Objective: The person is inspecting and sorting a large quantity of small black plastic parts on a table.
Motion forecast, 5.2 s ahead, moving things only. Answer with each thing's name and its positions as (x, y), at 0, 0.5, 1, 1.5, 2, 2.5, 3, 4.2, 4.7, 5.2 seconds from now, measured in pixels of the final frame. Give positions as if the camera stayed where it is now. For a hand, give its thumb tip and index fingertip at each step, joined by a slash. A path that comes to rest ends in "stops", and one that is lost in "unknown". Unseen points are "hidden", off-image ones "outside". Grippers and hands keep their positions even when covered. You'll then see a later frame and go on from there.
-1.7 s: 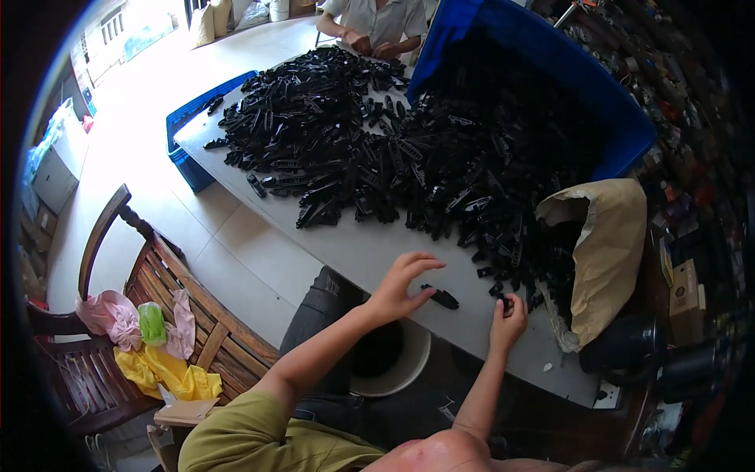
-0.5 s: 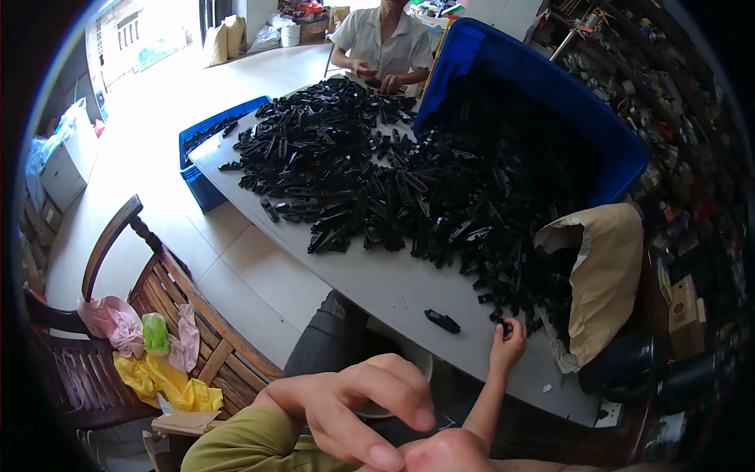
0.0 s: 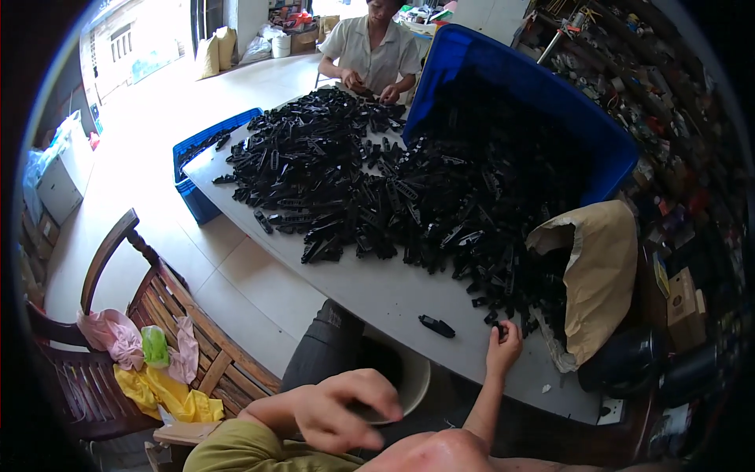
left hand: (339, 450)/(361, 449) (306, 431)/(310, 401) (308, 425)/(311, 398) unknown

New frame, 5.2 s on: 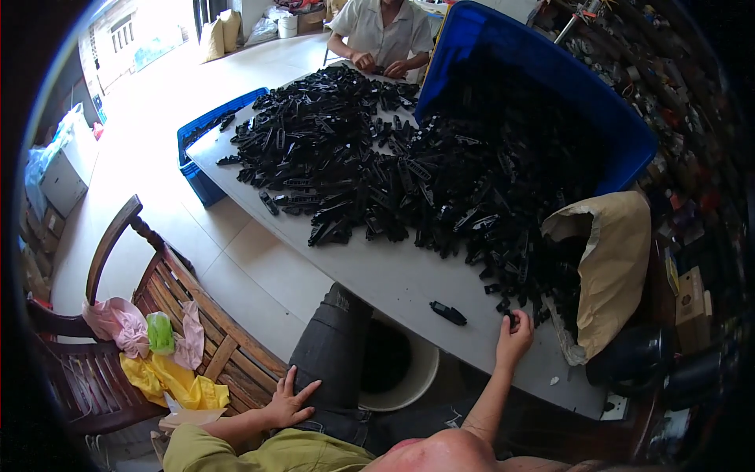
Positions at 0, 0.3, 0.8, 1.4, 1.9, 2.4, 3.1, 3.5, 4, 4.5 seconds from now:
long black plastic clip: (448, 313) (448, 313) (448, 313) (448, 313) (448, 313) (448, 313) (437, 338) hidden hidden hidden
small black plastic cap: (514, 321) (514, 321) (514, 321) (515, 321) (515, 322) (523, 317) (495, 327) stops
long black plastic clip: hidden hidden hidden hidden hidden hidden hidden hidden (332, 237) (386, 284)
right hand: (505, 319)/(514, 313) (507, 319)/(515, 313) (506, 319)/(514, 313) (505, 319)/(514, 313) (506, 320)/(513, 314) (524, 318)/(524, 310) (490, 327)/(491, 311) stops

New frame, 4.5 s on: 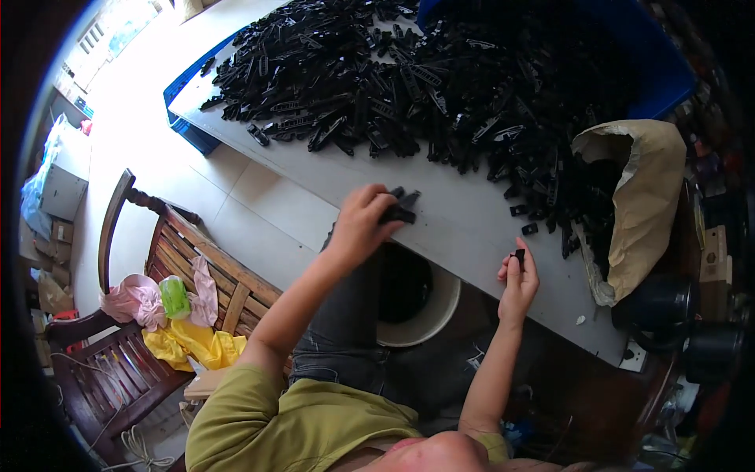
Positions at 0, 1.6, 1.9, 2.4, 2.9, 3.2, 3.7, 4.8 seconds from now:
small black plastic cap: (519, 256) (455, 219) (489, 228) (460, 243) hidden hidden hidden hidden
long black plastic clip: (396, 206) (437, 195) (448, 216) (436, 235) hidden hidden hidden hidden
small black plastic cap: (530, 229) (530, 229) (530, 229) (530, 229) (527, 231) (520, 227) (507, 239) hidden
left hand: (394, 222)/(391, 200) (422, 228)/(422, 211) (430, 237)/(440, 226) (425, 239)/(430, 227) (415, 241)/(431, 226) (383, 152)/(401, 134) (430, 213)/(435, 197) (410, 225)/(425, 203)
right hand: (512, 256)/(517, 238) (451, 224)/(463, 204) (487, 232)/(485, 216) (462, 253)/(464, 232) (526, 243)/(527, 228) (522, 239)/(523, 223) (499, 245)/(508, 230) (489, 266)/(494, 249)

